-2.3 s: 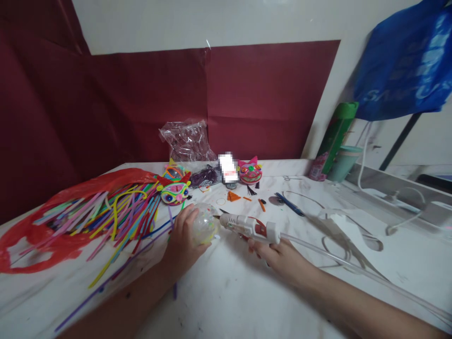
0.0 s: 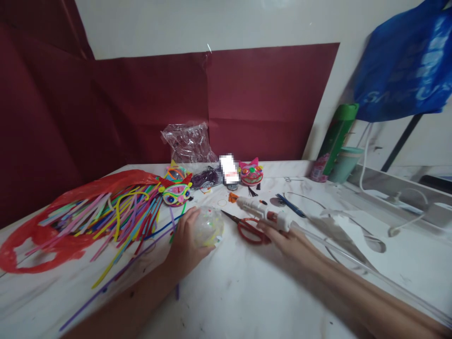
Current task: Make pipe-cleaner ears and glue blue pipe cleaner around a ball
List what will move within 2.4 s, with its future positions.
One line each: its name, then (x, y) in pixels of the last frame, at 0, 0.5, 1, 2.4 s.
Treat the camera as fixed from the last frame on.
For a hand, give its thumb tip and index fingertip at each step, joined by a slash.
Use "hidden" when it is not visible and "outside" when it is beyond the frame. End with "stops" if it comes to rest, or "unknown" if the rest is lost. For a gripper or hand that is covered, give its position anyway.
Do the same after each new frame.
white hot glue gun: (267, 215) (279, 212) (277, 217) (255, 223)
left hand: (208, 241)/(200, 212) (213, 249)/(201, 214) (216, 249)/(199, 211) (203, 229)/(201, 208)
right hand: (262, 222)/(259, 227) (286, 221)/(286, 220) (285, 210)/(284, 210) (120, 246)/(120, 250)

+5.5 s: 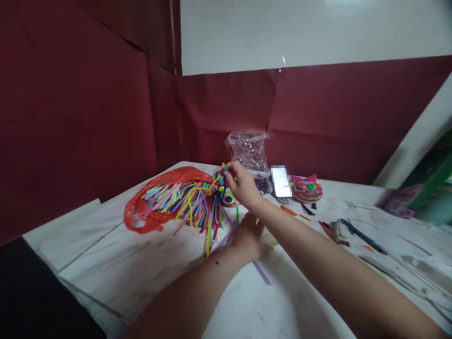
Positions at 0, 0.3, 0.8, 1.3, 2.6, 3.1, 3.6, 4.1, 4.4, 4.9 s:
clear plastic ball: (268, 237) (269, 228) (261, 218) (270, 232) (275, 236) (276, 237) (276, 237) (281, 236) (280, 237) (277, 236)
blue pipe cleaner: (218, 180) (274, 149) (337, 223) (296, 223) (294, 231) (292, 232) stops
left hand: (275, 249)/(270, 214) (271, 246)/(266, 210) (264, 232)/(253, 201) (267, 247)/(267, 211) (271, 251)/(276, 216) (272, 253)/(277, 217) (273, 256)/(278, 217) (280, 239)/(274, 216) (275, 229)/(273, 216) (275, 231)/(270, 215)
right hand: (224, 173)/(222, 173) (280, 133)/(282, 131) (323, 185)/(324, 192) (297, 222)/(296, 226) (293, 228)/(293, 233) (293, 230)/(292, 234) (294, 231)/(292, 235) (293, 230)/(292, 235) (294, 231)/(293, 237) (294, 232)/(296, 232)

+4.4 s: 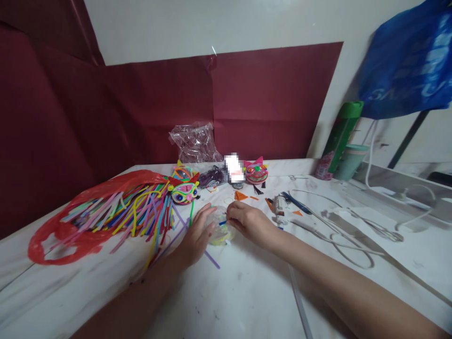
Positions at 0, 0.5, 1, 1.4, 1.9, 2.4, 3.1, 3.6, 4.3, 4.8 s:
blue pipe cleaner: (225, 222) (225, 220) (224, 221) (222, 222) (222, 225) (241, 231) (221, 226) (233, 229) (218, 228) (221, 220)
right hand: (230, 220)/(228, 226) (232, 220)/(232, 220) (231, 220)/(231, 222) (230, 221)/(233, 223) (228, 225)/(231, 226) (237, 201)/(245, 206) (229, 224)/(231, 227) (231, 211)/(237, 213) (221, 230)/(224, 221) (226, 220)/(229, 216)

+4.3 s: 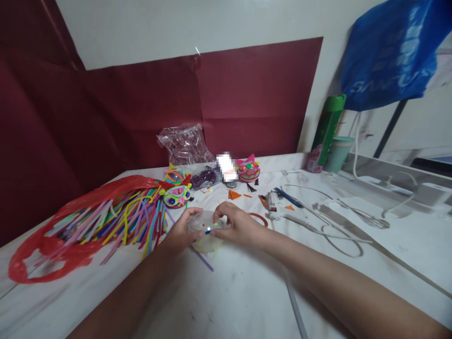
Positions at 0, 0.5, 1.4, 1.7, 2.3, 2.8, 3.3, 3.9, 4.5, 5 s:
blue pipe cleaner: (210, 231) (213, 222) (223, 222) (224, 223) (216, 207) (223, 208) (213, 198) (221, 201) (214, 218) (222, 223)
left hand: (204, 232)/(201, 213) (200, 222)/(204, 211) (207, 226)/(208, 211) (209, 226)/(207, 212) (208, 221)/(200, 211) (207, 220)/(199, 211) (196, 215)/(199, 212) (201, 216)/(202, 212) (209, 227)/(199, 210) (214, 235)/(202, 211)
right hand: (213, 232)/(215, 223) (218, 222)/(221, 218) (217, 225)/(218, 215) (216, 227)/(217, 216) (221, 219)/(219, 220) (216, 229)/(218, 235) (234, 202)/(234, 205) (213, 230)/(211, 233) (220, 216)/(221, 214) (219, 226)/(224, 219)

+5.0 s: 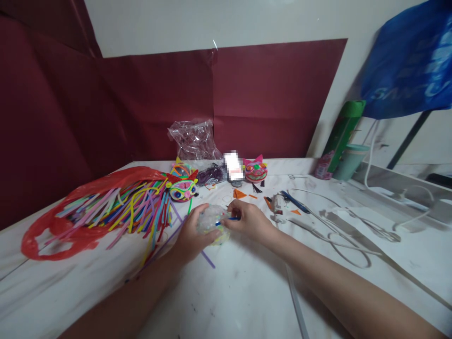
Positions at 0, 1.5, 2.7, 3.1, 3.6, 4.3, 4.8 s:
clear plastic ball: (214, 225) (209, 227) (210, 227) (207, 227) stops
blue pipe cleaner: (227, 219) (215, 226) (217, 228) (222, 228) (224, 227) (219, 220) (224, 230)
left hand: (219, 231)/(208, 206) (202, 214)/(206, 207) (207, 230)/(207, 206) (211, 232)/(206, 207) (213, 232)/(208, 209) (206, 227)/(203, 208) (207, 238)/(208, 211)
right hand: (224, 222)/(230, 216) (225, 222)/(229, 226) (224, 227)/(230, 229) (222, 228)/(226, 230) (221, 230)/(223, 230) (222, 217)/(221, 216) (230, 242)/(230, 235)

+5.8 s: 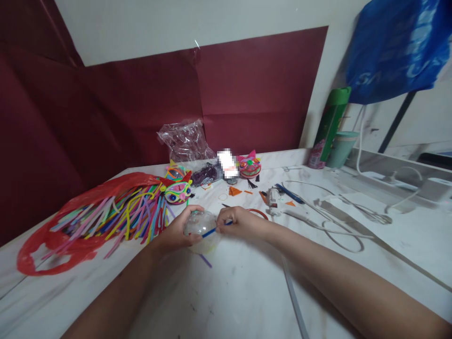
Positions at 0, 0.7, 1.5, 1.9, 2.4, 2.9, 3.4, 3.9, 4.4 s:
clear plastic ball: (202, 232) (202, 231) (198, 222) (201, 224) (198, 215) (198, 217) (204, 221) (207, 223) (210, 224)
white hot glue gun: (278, 202) (278, 202) (278, 202) (278, 202) (278, 202) (275, 195) (256, 219) (251, 234) (253, 232)
blue pipe cleaner: (214, 230) (213, 229) (196, 206) (198, 206) (200, 202) (201, 203) (209, 205) (213, 207) (218, 211)
left hand: (202, 237)/(203, 212) (204, 236)/(202, 210) (188, 222)/(192, 201) (191, 225)/(195, 200) (197, 211)/(191, 198) (195, 214)/(190, 200) (203, 220)/(196, 203) (205, 223)/(198, 204) (210, 227)/(203, 206)
right hand: (219, 230)/(219, 235) (219, 230)/(221, 233) (227, 196)/(231, 201) (235, 184)/(236, 189) (295, 177)/(291, 179) (289, 206)/(282, 199) (262, 236)/(258, 240) (257, 249)/(249, 253) (258, 246)/(257, 258)

